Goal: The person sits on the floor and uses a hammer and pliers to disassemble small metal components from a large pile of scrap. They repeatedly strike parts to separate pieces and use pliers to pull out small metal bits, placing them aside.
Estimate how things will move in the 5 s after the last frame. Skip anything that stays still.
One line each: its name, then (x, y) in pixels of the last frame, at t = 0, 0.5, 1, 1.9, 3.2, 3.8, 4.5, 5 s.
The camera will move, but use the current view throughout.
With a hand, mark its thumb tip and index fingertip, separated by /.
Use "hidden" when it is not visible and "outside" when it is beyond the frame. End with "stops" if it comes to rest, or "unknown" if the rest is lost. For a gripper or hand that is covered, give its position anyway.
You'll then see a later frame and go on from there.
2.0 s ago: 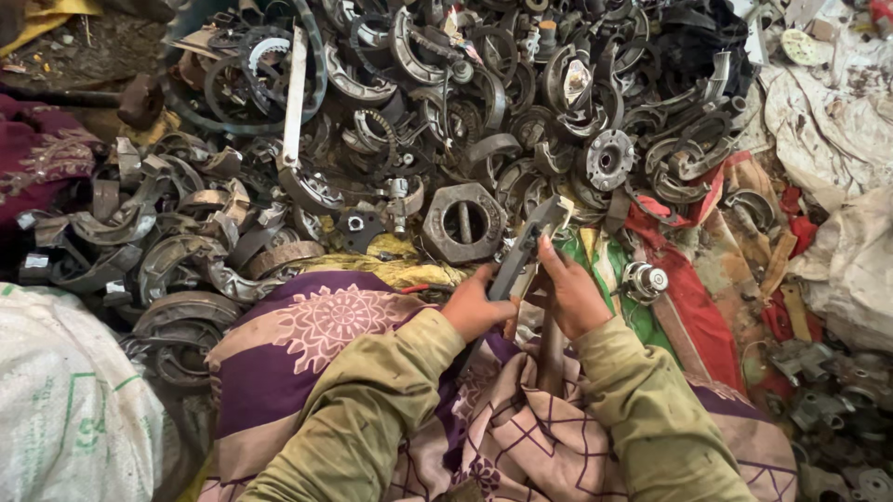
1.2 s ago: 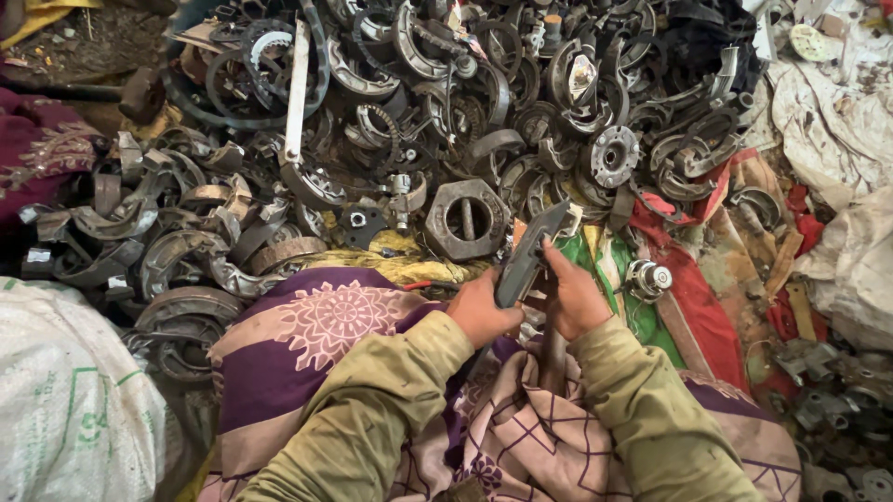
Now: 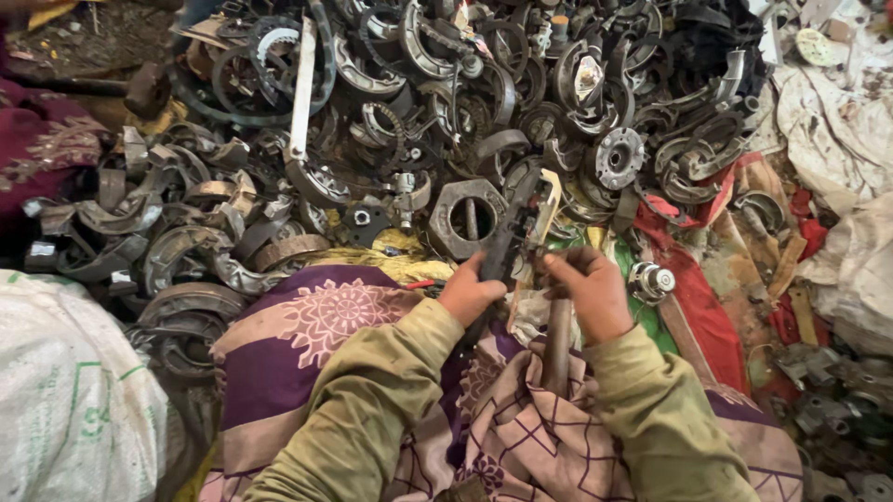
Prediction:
black plastic casing with cream trim: (513, 248) (535, 247) (481, 286) (490, 290) (485, 302) (491, 306) (483, 304) (479, 314)
left hand: (505, 284)/(503, 253) (521, 304)/(509, 264) (495, 207)/(506, 201) (551, 244)/(527, 222) (547, 252)/(529, 234) (562, 262)/(534, 238) (546, 263)/(530, 234) (529, 263)/(526, 243)
right hand: (552, 262)/(552, 261) (544, 267)/(575, 245) (500, 297)/(521, 289) (499, 317)/(526, 330) (532, 324)/(537, 305) (510, 313)/(520, 300) (515, 297)/(498, 287) (505, 303)/(502, 314)

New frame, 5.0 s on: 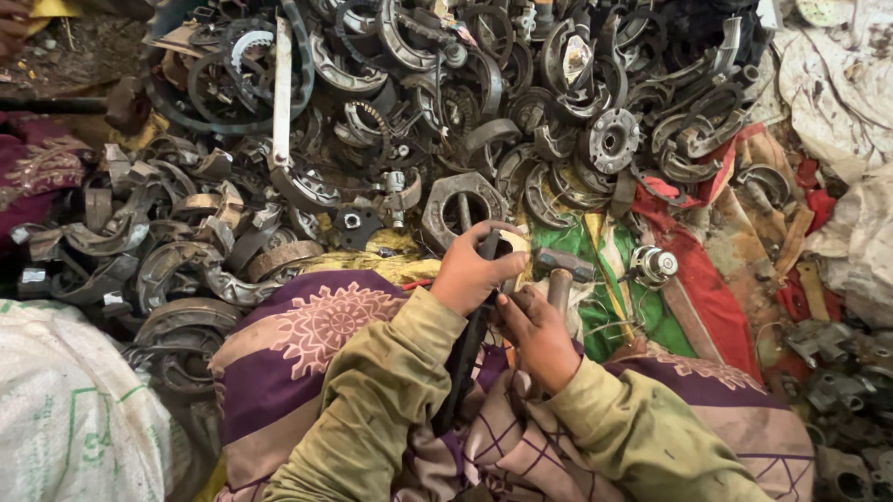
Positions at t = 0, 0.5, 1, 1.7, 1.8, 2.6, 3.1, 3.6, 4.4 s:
black plastic casing with cream trim: (476, 314) (476, 314) (484, 310) (478, 319) (478, 320) (444, 299) (455, 293) (456, 283) (421, 274)
small circuit board with wires: hidden hidden hidden hidden hidden hidden (497, 276) (496, 267) (463, 264)
left hand: (521, 259)/(517, 238) (527, 259)/(519, 230) (540, 259)/(522, 229) (523, 253)/(521, 231) (525, 254)/(524, 231) (469, 206)/(470, 204) (474, 191)/(479, 197) (471, 184)/(482, 194) (423, 186)/(451, 195)
right hand: (502, 301)/(500, 311) (502, 303)/(508, 304) (530, 297)/(548, 276) (524, 295)/(520, 280) (526, 296)/(518, 281) (796, 226)/(801, 223) outside (782, 292)/(800, 291) (690, 455)/(719, 442)

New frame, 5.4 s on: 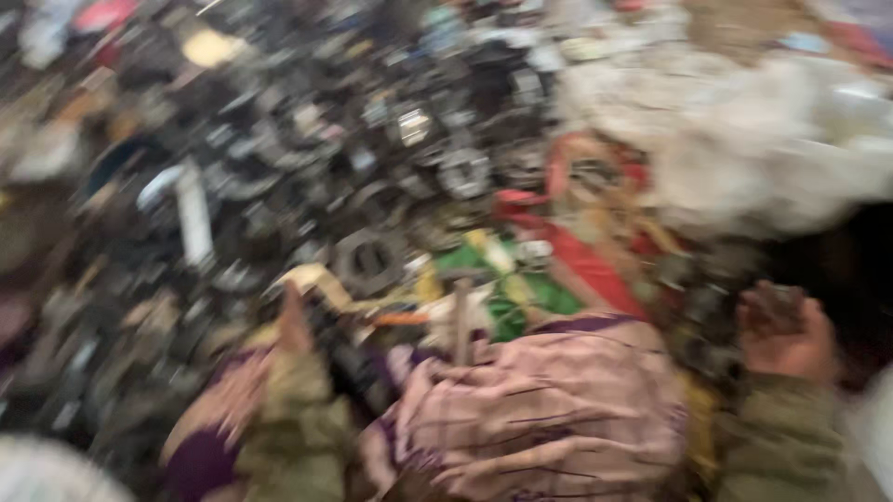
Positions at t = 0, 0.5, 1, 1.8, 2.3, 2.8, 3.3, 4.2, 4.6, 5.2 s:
black plastic casing with cream trim: (339, 342) (364, 332) (274, 330) (369, 337) (372, 335) (391, 333) (374, 337) (370, 335) (381, 336) (369, 325)
red-handled pliers: hidden hidden hidden hidden hidden hidden (543, 255) (467, 256) (454, 230) (426, 316)
small circuit board with wires: (385, 301) (379, 304) (294, 303) (386, 305) (395, 301) (402, 303) (397, 303) (386, 304) stops
left hand: (328, 288)/(323, 269) (308, 272)/(339, 264) (174, 292)/(234, 259) (316, 272)/(352, 263) (319, 267)/(352, 263) (341, 262)/(371, 263) (324, 268)/(335, 259) (336, 266)/(339, 261) (363, 281)/(381, 263) (337, 288)/(345, 263)
right hand: (814, 304)/(785, 297) (467, 265)/(468, 256) (435, 332)/(429, 294) (441, 284)/(431, 274) (542, 282)/(550, 278) (503, 309)/(522, 305) (531, 251)/(542, 243) (464, 273)/(456, 289) (462, 267)/(449, 283) (448, 307)/(429, 335)

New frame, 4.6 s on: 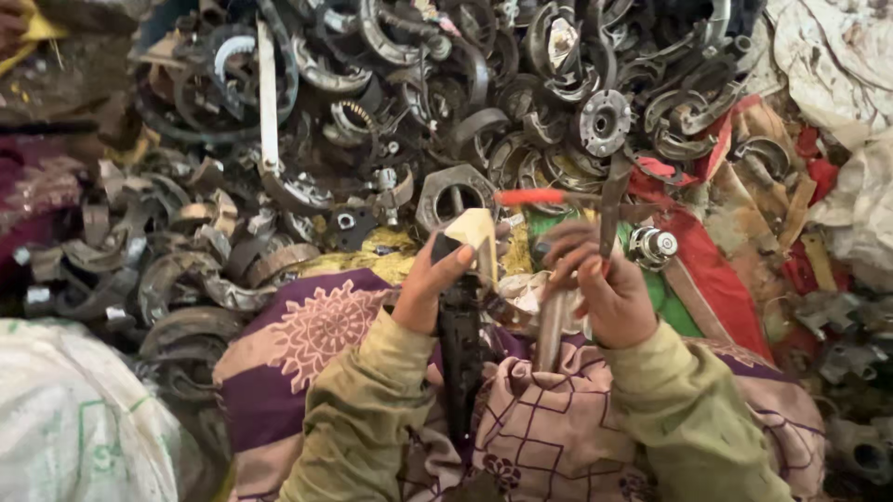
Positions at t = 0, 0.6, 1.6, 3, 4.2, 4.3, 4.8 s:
red-handled pliers: (593, 206) (520, 306) (513, 329) (508, 318) (497, 314) (491, 311) (629, 243)
small circuit board with wires: (475, 275) (481, 281) hidden hidden hidden hidden (496, 295)
left hand: (460, 251)/(480, 220) (428, 257)/(435, 209) (475, 257)/(448, 217) (487, 255)/(453, 226) (485, 250)/(456, 229) (478, 244)/(455, 226) (464, 243)/(465, 217)
right hand: (590, 261)/(561, 271) (552, 305)/(516, 330) (519, 318)/(501, 360) (514, 334)/(525, 363) (487, 330)/(513, 341) (481, 332)/(510, 342) (643, 238)/(575, 244)

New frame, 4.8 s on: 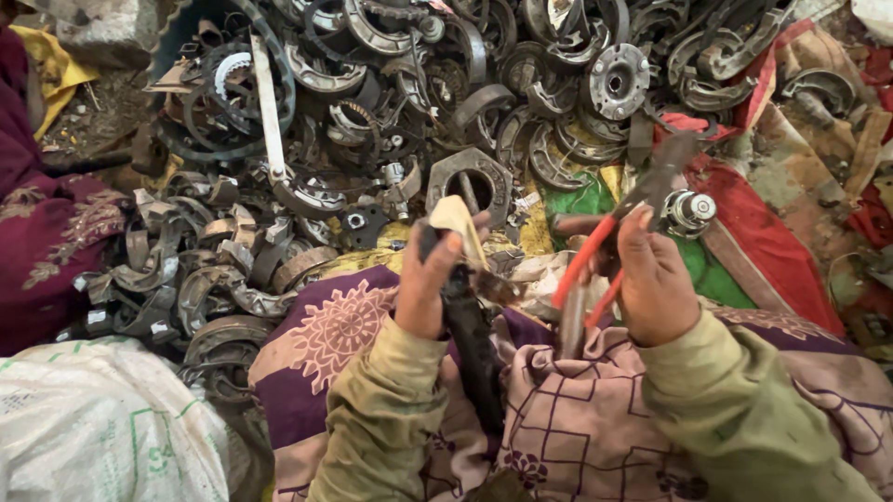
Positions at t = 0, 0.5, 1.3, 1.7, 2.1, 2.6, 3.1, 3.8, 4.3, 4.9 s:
black plastic casing with cream trim: (467, 318) (504, 332) (466, 310) (471, 311) (471, 313) (489, 316) (472, 306) (482, 306) (485, 307) (475, 305)
red-handled pliers: (628, 220) (611, 224) (601, 260) (538, 327) (588, 251) (582, 245) (532, 317) (536, 325) (534, 326) (517, 313)
left hand: (455, 240)/(460, 213) (524, 301)/(514, 240) (440, 240)/(445, 215) (459, 258)/(447, 216) (459, 251)/(456, 217) (490, 250)/(464, 231) (460, 247)/(450, 216) (489, 261)/(457, 216) (496, 256)/(464, 217) (471, 240)/(460, 214)
right hand: (638, 215)/(574, 227) (606, 235)/(547, 221) (599, 268)/(555, 279) (528, 329)/(553, 368) (571, 246)/(550, 278) (572, 241)/(541, 270) (522, 320)/(531, 346) (522, 313)/(518, 353) (516, 319)/(533, 342) (496, 314)/(515, 339)

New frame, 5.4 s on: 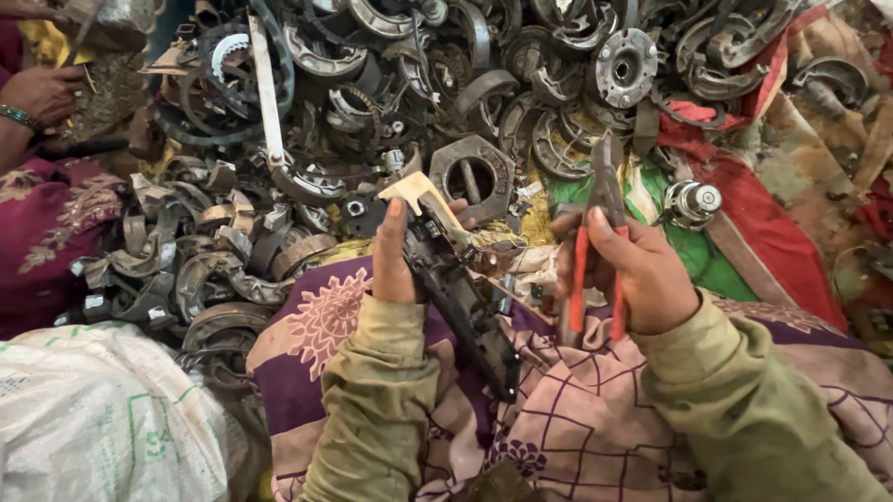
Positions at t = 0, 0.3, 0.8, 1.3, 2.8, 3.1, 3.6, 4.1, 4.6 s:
black plastic casing with cream trim: (453, 286) (454, 287) (466, 289) (416, 278) (448, 259) (455, 263) (509, 188) hidden hidden
red-handled pliers: (600, 234) (598, 196) (619, 207) stops
small circuit board with wires: (487, 259) (491, 260) (502, 261) (539, 232) hidden (811, 200) (811, 200) (811, 200) hidden
left hand: (392, 206)/(435, 189) (399, 208)/(438, 189) (416, 211)/(441, 191) (341, 211)/(395, 183) (367, 178)/(432, 162) (364, 186)/(437, 164) (380, 173)/(428, 160) (400, 158)/(441, 163) (419, 158)/(441, 168)
right hand: (598, 216)/(563, 232) (579, 216)/(610, 214) (506, 285)/(519, 273) (546, 250)/(559, 237) (864, 178)/outside (516, 289)/(526, 242) (581, 232)/(559, 226) unknown

